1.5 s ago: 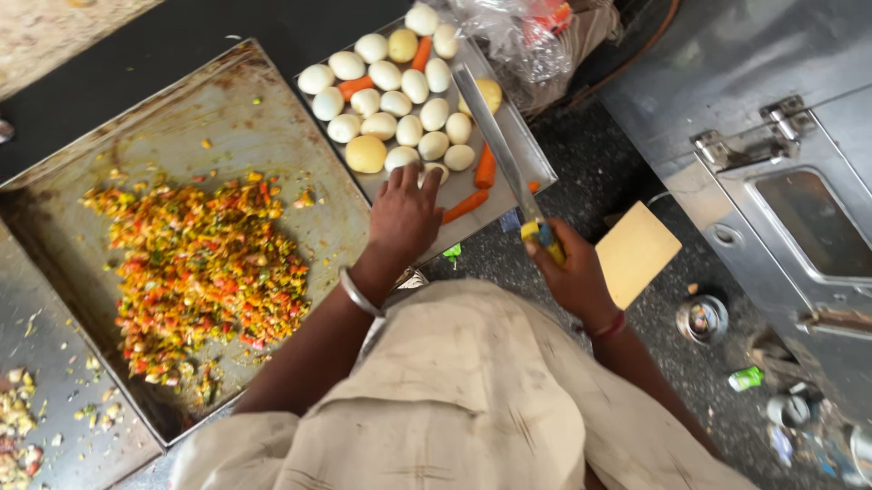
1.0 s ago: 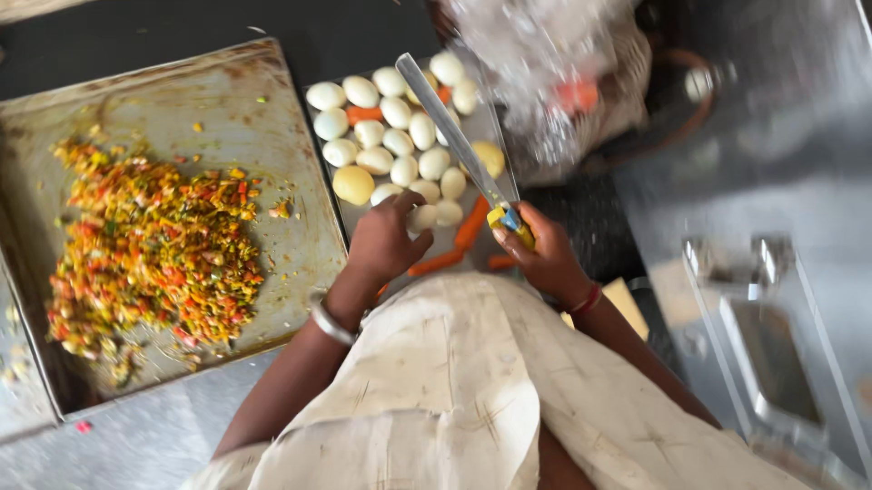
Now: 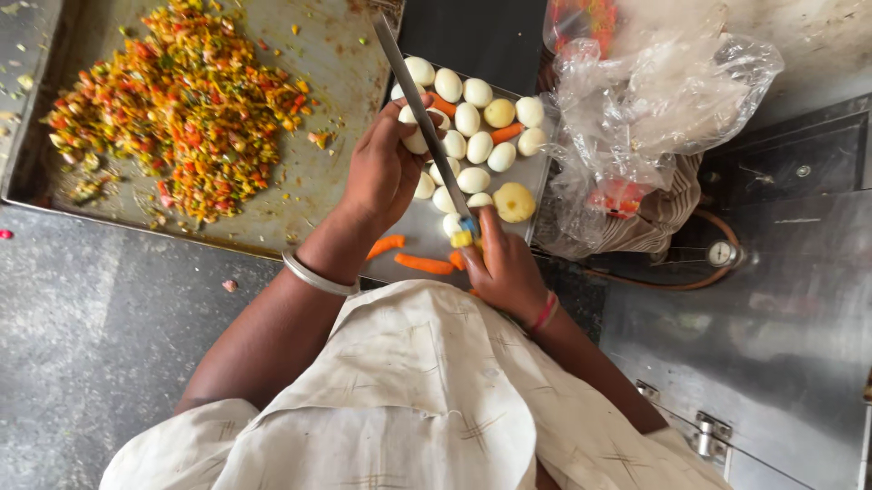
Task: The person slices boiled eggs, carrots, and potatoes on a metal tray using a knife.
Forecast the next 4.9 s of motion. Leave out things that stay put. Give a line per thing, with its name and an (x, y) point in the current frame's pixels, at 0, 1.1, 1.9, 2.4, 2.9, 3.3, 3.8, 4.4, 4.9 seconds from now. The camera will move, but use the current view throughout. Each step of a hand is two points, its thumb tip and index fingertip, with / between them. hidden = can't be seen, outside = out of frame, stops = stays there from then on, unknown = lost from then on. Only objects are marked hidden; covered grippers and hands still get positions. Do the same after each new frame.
long knife with yellow and blue handle: (431, 140) (441, 147) (431, 159) (459, 152) (491, 162) (498, 172) (480, 177) stops
peeled boiled egg: (420, 129) (445, 168) (444, 177) (428, 190) (414, 201) (400, 209) (397, 211) (423, 217) (422, 218)
left hand: (405, 123)/(429, 97) (430, 150)/(458, 144) (441, 163)/(455, 158) (414, 169)/(441, 167) (400, 217)/(422, 180) (375, 214)/(396, 183) (381, 214)/(389, 192) (426, 231)/(421, 210) (409, 230)/(430, 206)
right hand: (464, 245)/(474, 205) (472, 242)/(486, 206) (468, 245)/(481, 213) (480, 245)/(472, 228) (502, 257)/(493, 235) (504, 263)/(495, 241) (495, 264)/(485, 242) (496, 261)/(487, 238) (499, 259)/(491, 236)

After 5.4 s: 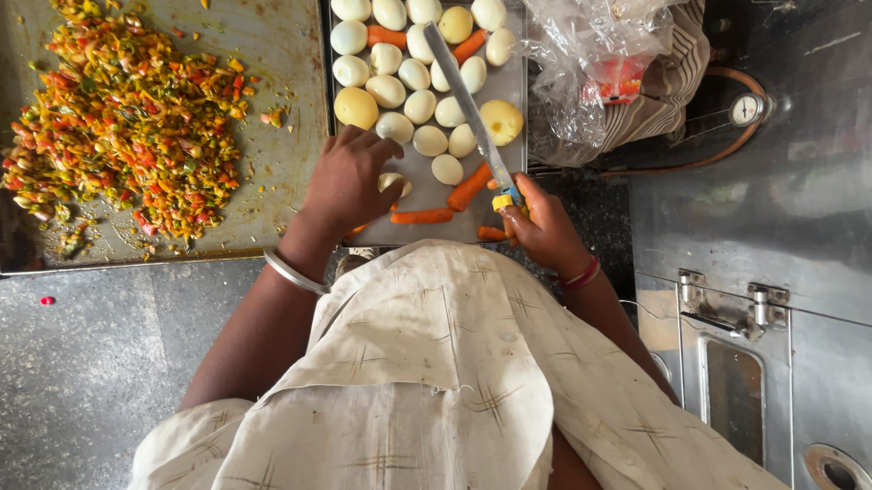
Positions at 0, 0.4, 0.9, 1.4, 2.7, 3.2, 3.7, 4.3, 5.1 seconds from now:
long knife with yellow and blue handle: (470, 116) (477, 109) (459, 95) (434, 75) (403, 108) (404, 116) (407, 122) (411, 118) (431, 99)
peeled boiled egg: (394, 184) (365, 181) stops
peeled boiled egg: (447, 169) (457, 175) (457, 135) (439, 111) (412, 124) (414, 131) (417, 135) (418, 142) (356, 155)
left hand: (398, 188)/(397, 162) (453, 176)/(460, 164) (438, 130)/(453, 114) (427, 103)/(447, 79) (392, 102)/(420, 91) (403, 106)/(424, 98) (404, 110)/(427, 107) (378, 102)/(430, 114) (359, 178)/(361, 145)
right hand: (500, 208)/(491, 185) (504, 205)/(495, 183) (499, 207)/(494, 184) (476, 188)/(476, 151) (466, 197)/(468, 156) (469, 199)/(473, 155) (471, 206)/(475, 164) (462, 203)/(469, 180) (467, 192)/(468, 183)

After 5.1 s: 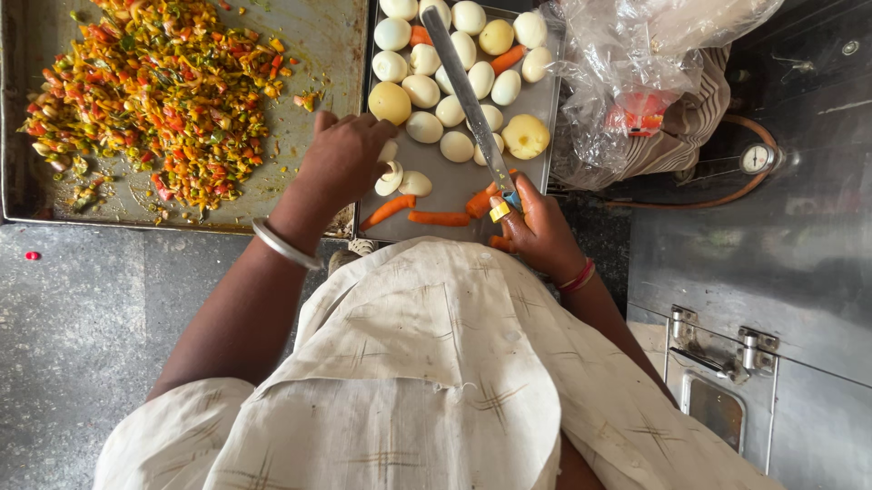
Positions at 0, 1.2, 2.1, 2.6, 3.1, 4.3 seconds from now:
long knife with yellow and blue handle: (470, 106) (483, 110) (481, 79) (461, 118) (462, 101) (455, 117)
peeled boiled egg: (424, 127) (439, 124) (480, 134) (423, 70) (469, 123) (473, 133)
left hand: (384, 173)/(391, 141) (426, 147)/(432, 111) (472, 127)/(491, 109) (413, 62)/(429, 40) (461, 118)/(480, 97) (463, 108)/(486, 107)
right hand: (491, 202)/(492, 194) (506, 205)/(513, 194) (494, 188)/(506, 168) (486, 212)/(496, 200) (492, 205)/(504, 172) (492, 207)/(495, 185)

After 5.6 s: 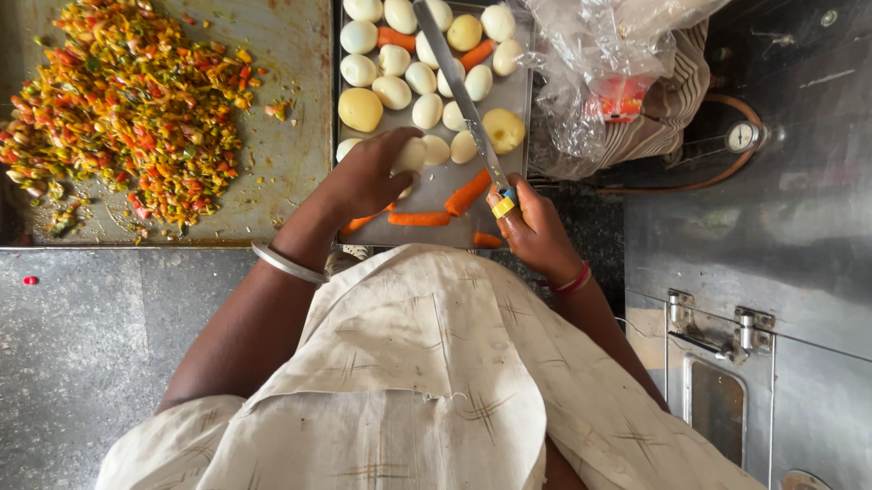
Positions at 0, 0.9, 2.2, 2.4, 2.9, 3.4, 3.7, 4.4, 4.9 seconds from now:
long knife with yellow and blue handle: (463, 99) (477, 106) (428, 77) (424, 88) (429, 107) (432, 99) (419, 116) (413, 127) (418, 128)
peeled boiled egg: (409, 155) (430, 190) stops
peeled boiled egg: (435, 150) (435, 150) (440, 130) (425, 119) (386, 60) (434, 121) (425, 132) (427, 142) (432, 144)
left hand: (412, 178)/(423, 132) (425, 188)/(422, 152) (430, 125)/(444, 100) (416, 116)/(429, 91) (396, 86)/(404, 46) (427, 117)/(439, 95) (430, 111)/(444, 100) (421, 116)/(432, 101) (424, 115)/(437, 111)
right hand: (491, 198)/(491, 200) (501, 201)/(501, 199) (459, 190)/(461, 183) (456, 196)/(459, 194) (466, 202)/(467, 201) (464, 197)/(470, 187) (460, 204)/(468, 192) (469, 217)/(479, 183) (464, 213)/(480, 199)

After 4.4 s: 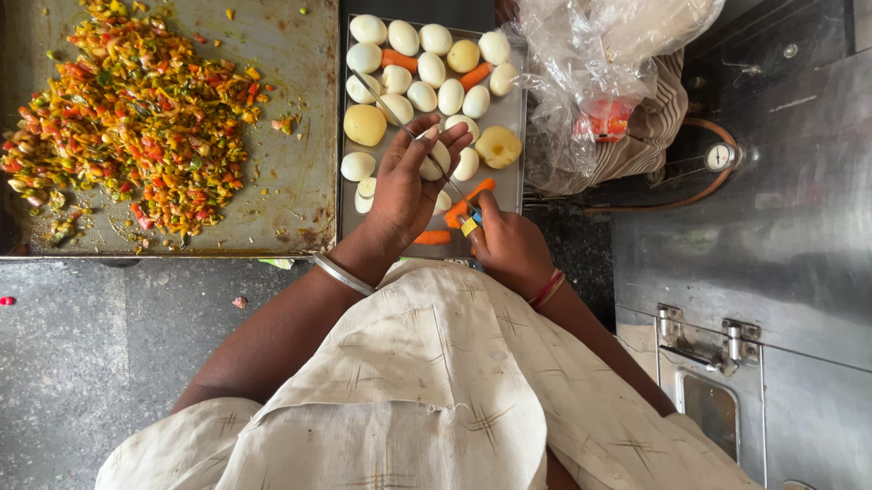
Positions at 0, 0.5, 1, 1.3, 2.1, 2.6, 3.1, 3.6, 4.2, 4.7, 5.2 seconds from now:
long knife with yellow and blue handle: (417, 144) (423, 145) (483, 121) (488, 119) (496, 112) (486, 120) (501, 115) (461, 102) (440, 140) (434, 147) (430, 150)
peeled boiled egg: (433, 159) (439, 162) (432, 180) (430, 173) (413, 167) (411, 167) (409, 168) (407, 168) (407, 168) hidden hidden
peeled boiled egg: (430, 137) (430, 137) (430, 137) (430, 137) (430, 137) (432, 141) (465, 124) (466, 146) (420, 109) (433, 140) (430, 146)
left hand: (427, 134)/(437, 120) (431, 133)/(442, 129) (417, 126)/(443, 165) (432, 131)/(443, 157) (407, 193)/(413, 145) (428, 149)/(437, 135) (447, 129)/(472, 103) (450, 142)/(472, 120) (408, 101)/(427, 88) (442, 124)/(445, 115) (434, 129)/(448, 119)
right hand: (471, 232)/(481, 198) (467, 228)/(482, 214) (494, 220)/(494, 209) (498, 219)/(495, 203) (503, 210)/(502, 204) (500, 213)/(499, 211) (506, 220)/(499, 213) (478, 208)/(484, 202) (470, 223)/(476, 217) (471, 228)/(483, 219) (478, 232)/(487, 219)

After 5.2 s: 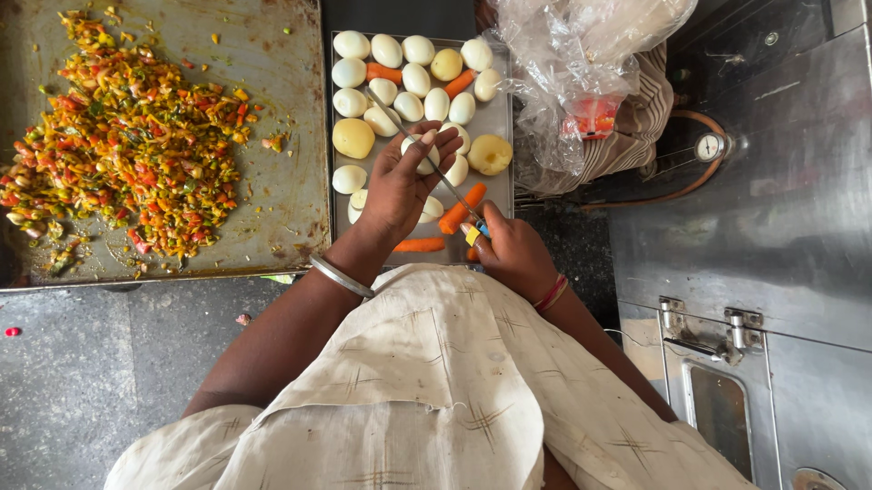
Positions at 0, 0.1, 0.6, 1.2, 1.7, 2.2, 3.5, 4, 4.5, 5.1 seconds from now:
long knife with yellow and blue handle: (422, 157) (424, 158) (422, 157) (421, 158) (421, 161) (429, 164) (488, 140) (477, 143) stops
peeled boiled egg: (421, 154) (421, 154) (420, 156) (418, 154) (416, 152) (425, 159) (422, 143) (424, 143) (424, 153) (419, 136)
left hand: (425, 136)/(438, 126) (423, 136)/(438, 125) (424, 139)/(439, 129) (420, 138)/(436, 127) (414, 132)/(431, 120) (389, 125)/(441, 130) (416, 137)/(434, 122) (424, 138)/(435, 118) (434, 125)/(438, 127) (415, 149)/(434, 96)
right hand: (475, 236)/(483, 222) (475, 235)/(483, 224) (470, 230)/(483, 220) (466, 226)/(485, 219) (470, 225)/(485, 204) (478, 235)/(486, 221) (497, 226)/(493, 222) (489, 229)/(486, 228) (490, 224)/(486, 225) (490, 221)/(488, 222)

